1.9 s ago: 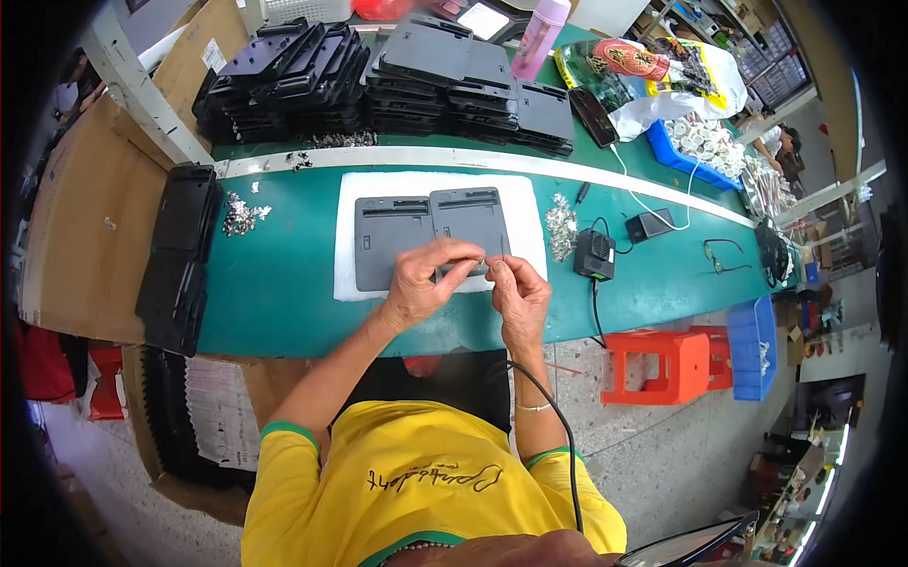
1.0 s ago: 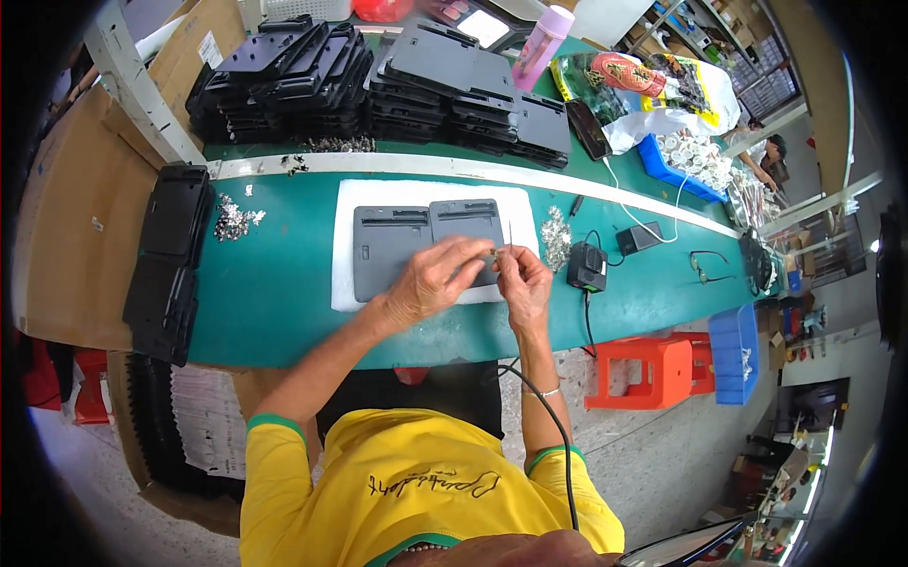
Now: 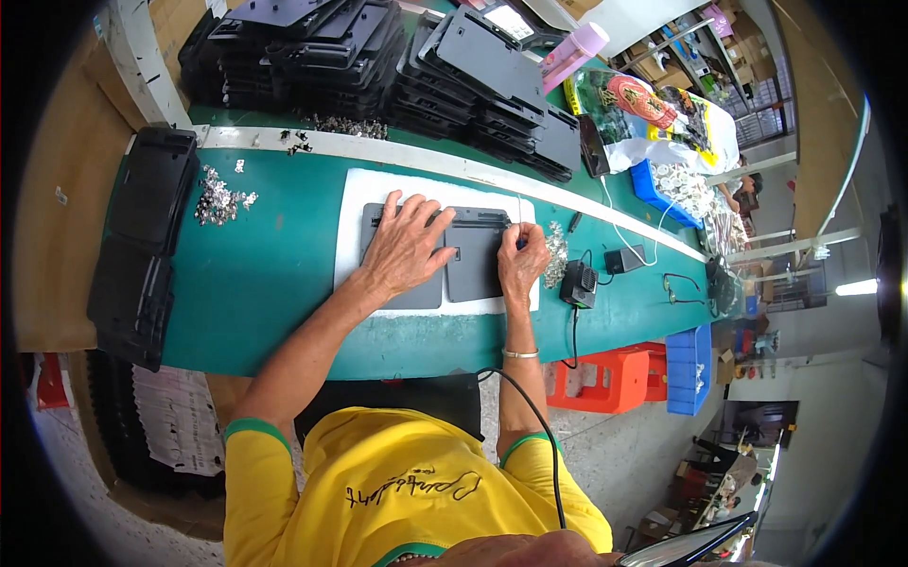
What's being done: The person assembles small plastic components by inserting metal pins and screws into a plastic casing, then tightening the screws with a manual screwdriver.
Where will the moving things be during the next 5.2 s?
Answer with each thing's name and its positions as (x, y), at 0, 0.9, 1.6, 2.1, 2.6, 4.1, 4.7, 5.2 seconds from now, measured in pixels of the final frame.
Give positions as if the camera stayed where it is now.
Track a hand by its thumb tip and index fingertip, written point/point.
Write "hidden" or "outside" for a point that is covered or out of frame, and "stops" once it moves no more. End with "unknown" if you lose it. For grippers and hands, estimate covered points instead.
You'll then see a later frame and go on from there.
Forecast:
small thin screwdriver: (521, 224) (520, 225) (520, 223) (519, 223) (517, 224) hidden (502, 210) (512, 232)
left hand: (448, 252)/(448, 214) (449, 252)/(449, 214) (450, 254)/(449, 215) (449, 253)/(448, 214) (451, 254)/(448, 215) (441, 253)/(447, 214) (441, 248)/(443, 211) (434, 223)/(443, 194)

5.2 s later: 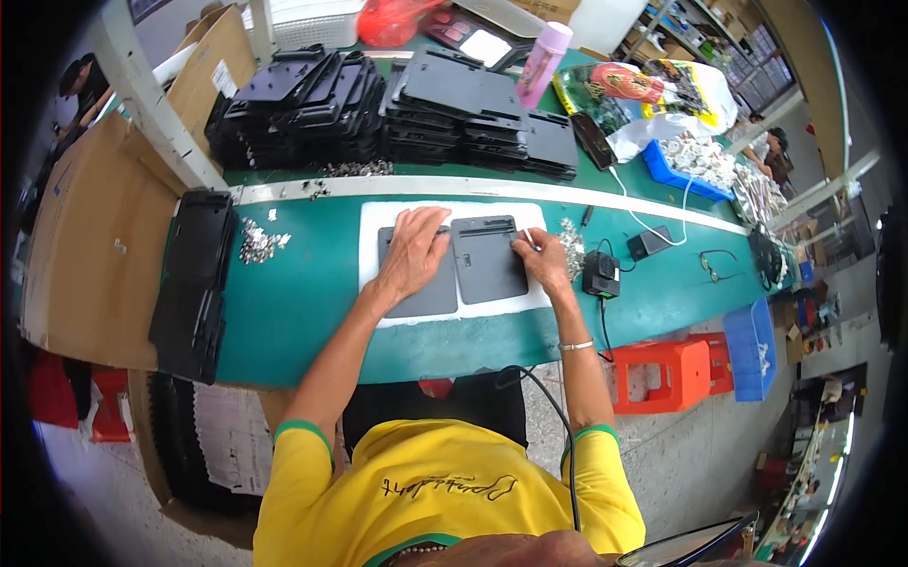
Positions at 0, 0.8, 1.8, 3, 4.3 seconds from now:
small thin screwdriver: (529, 240) (535, 259) (468, 265) (315, 232) (475, 259)
small metal clip: hidden hidden hidden (278, 259) (458, 256)
left hand: (446, 241)/(448, 213) (423, 243)/(420, 221) (288, 244)/(288, 239) (290, 267)/(288, 259) (449, 260)/(455, 251)
right hand: (517, 243)/(521, 242) (535, 268)/(531, 264) (472, 276)/(469, 274) (337, 235)/(338, 232) (485, 264)/(484, 259)

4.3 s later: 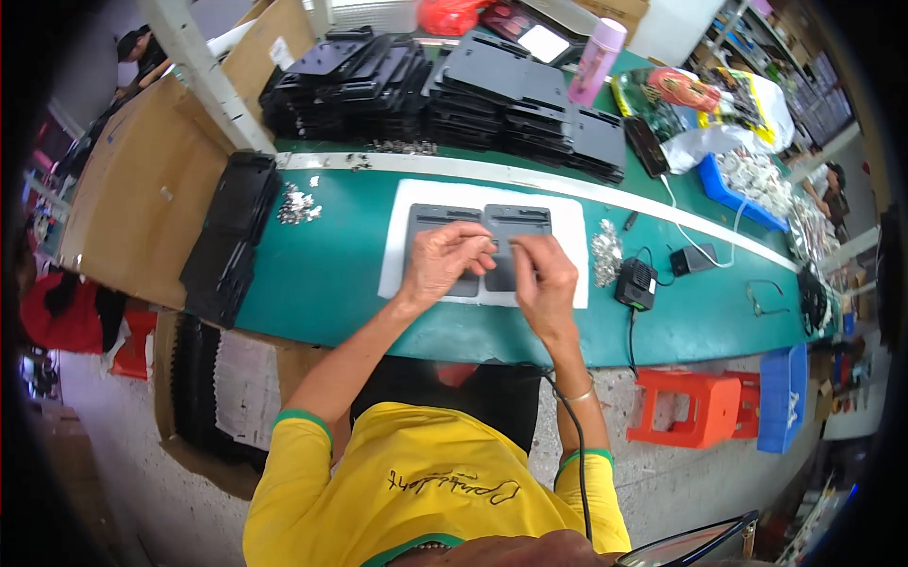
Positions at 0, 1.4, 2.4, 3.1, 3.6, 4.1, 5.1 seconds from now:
small thin screwdriver: (508, 244) (520, 214) (525, 215) (534, 212) (517, 230) (511, 227) hidden
small metal clip: (492, 240) (514, 222) (518, 224) (517, 222) hidden hidden hidden
left hand: (482, 242)/(490, 235) (493, 259)/(493, 208) (503, 255)/(495, 213) (499, 259)/(497, 213) (499, 246)/(495, 205) stops
right hand: (517, 251)/(517, 246) (519, 225)/(522, 228) (520, 223)/(526, 233) (517, 223)/(530, 235) (530, 238)/(528, 233) (523, 239)/(520, 233) (511, 241)/(519, 242)

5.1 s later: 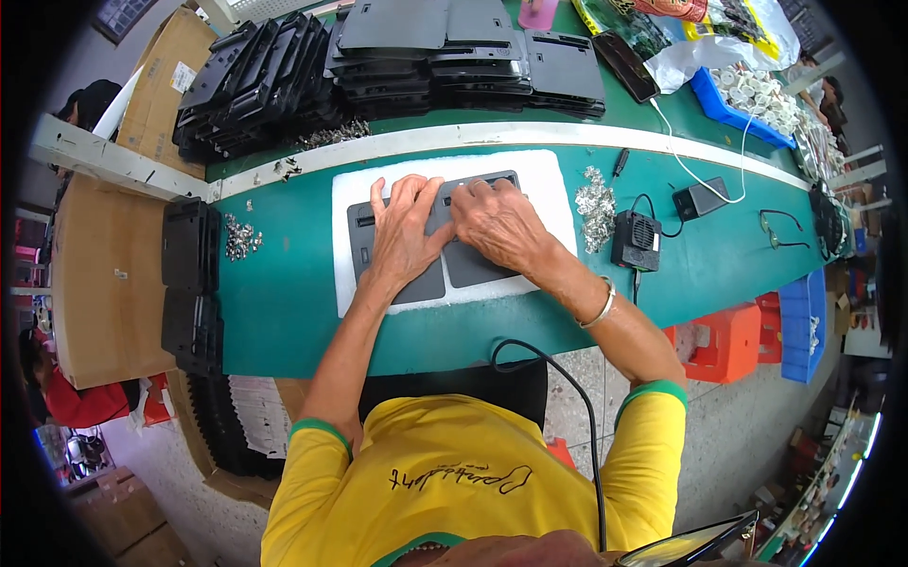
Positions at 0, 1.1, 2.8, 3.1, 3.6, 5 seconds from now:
small thin screwdriver: hidden hidden hidden hidden (429, 182) (449, 241)
left hand: (451, 227)/(440, 183) (463, 229)/(442, 181) (464, 229)/(444, 183) (462, 222)/(443, 178) (407, 217)/(387, 181) (401, 246)/(416, 236)
right hand: (468, 215)/(478, 213) (480, 207)/(486, 205) (473, 214)/(478, 213) (465, 213)/(473, 215) (432, 196)/(438, 188) (433, 239)/(430, 229)

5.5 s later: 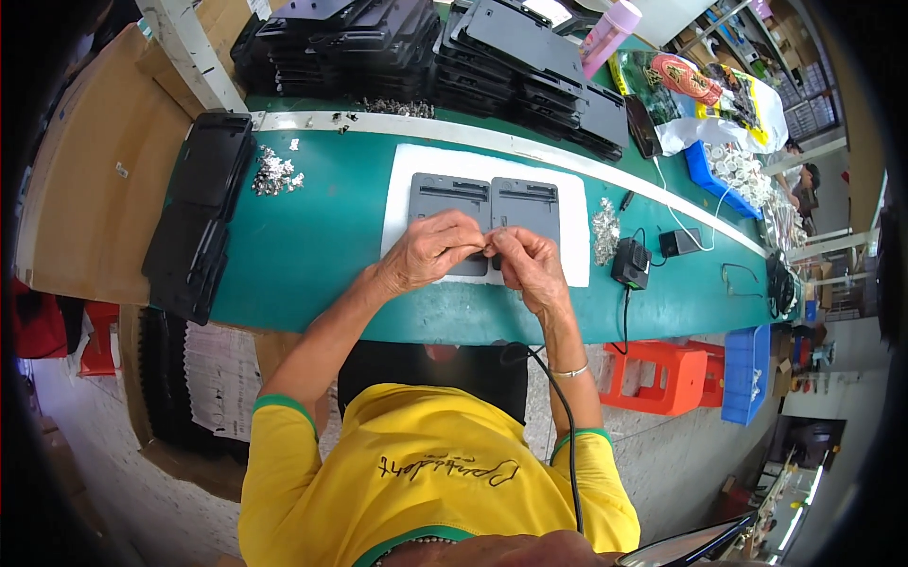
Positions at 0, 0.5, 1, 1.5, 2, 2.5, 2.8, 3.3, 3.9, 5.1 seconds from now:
small thin screwdriver: (495, 255) (481, 256) (494, 239) (495, 250) (496, 296) (497, 337) (515, 315) (510, 293) (504, 262) (497, 243)
small metal clip: (487, 242) (482, 241) (482, 237) (482, 253) (487, 332) (495, 319) (500, 311) (490, 254) (490, 259) (484, 248)
left hand: (473, 248)/(480, 241) (475, 237)/(480, 236) (474, 228)/(476, 220) (478, 242)/(480, 223) (458, 207)/(463, 192) (453, 209)/(462, 197) (473, 241)/(485, 227) (485, 251)/(490, 243) (484, 256)/(490, 251) (479, 244)/(487, 209)
right hand: (497, 237)/(485, 241) (489, 252)/(490, 240) (499, 242)/(497, 243) (485, 251)/(486, 260) (519, 258)/(515, 254) (488, 343)/(491, 330) (505, 309)/(505, 304) (497, 255)/(495, 253) (497, 264)/(495, 263) (487, 246)/(489, 259)

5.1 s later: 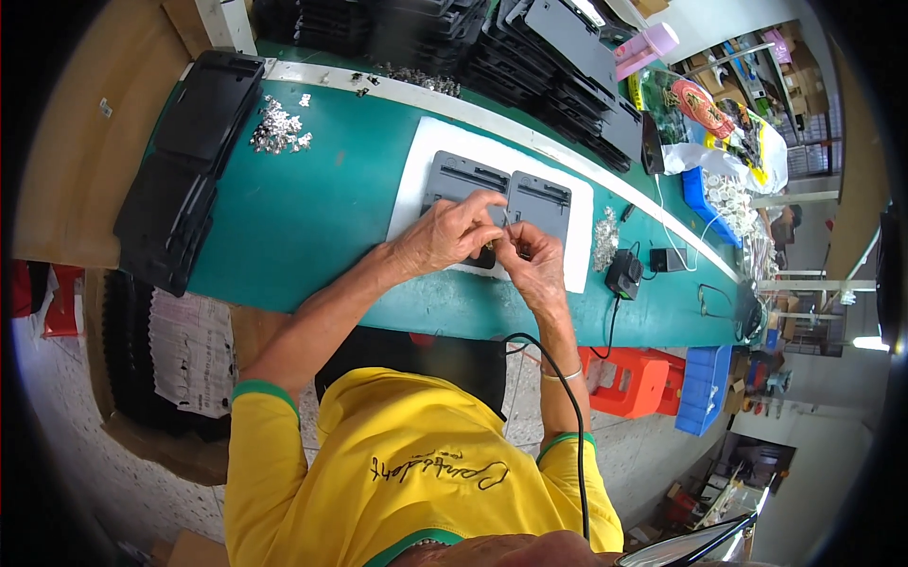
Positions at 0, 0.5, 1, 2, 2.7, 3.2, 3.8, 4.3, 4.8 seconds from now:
small thin screwdriver: (508, 235) (530, 185) (534, 177) (528, 166) (534, 164) (532, 164) (530, 169) (529, 169) (530, 179)
small metal clip: (497, 240) (515, 188) stops
left hand: (491, 234)/(505, 200) (465, 209)/(469, 162) (473, 212)/(472, 169) stops
right hand: (497, 238)/(498, 251) (520, 192)/(522, 202) (522, 191)/(529, 200) (522, 183)/(534, 195) (523, 183)/(536, 195) (523, 184)/(536, 192) (524, 187)/(535, 196) (525, 184)/(532, 192) (522, 186)/(527, 194)

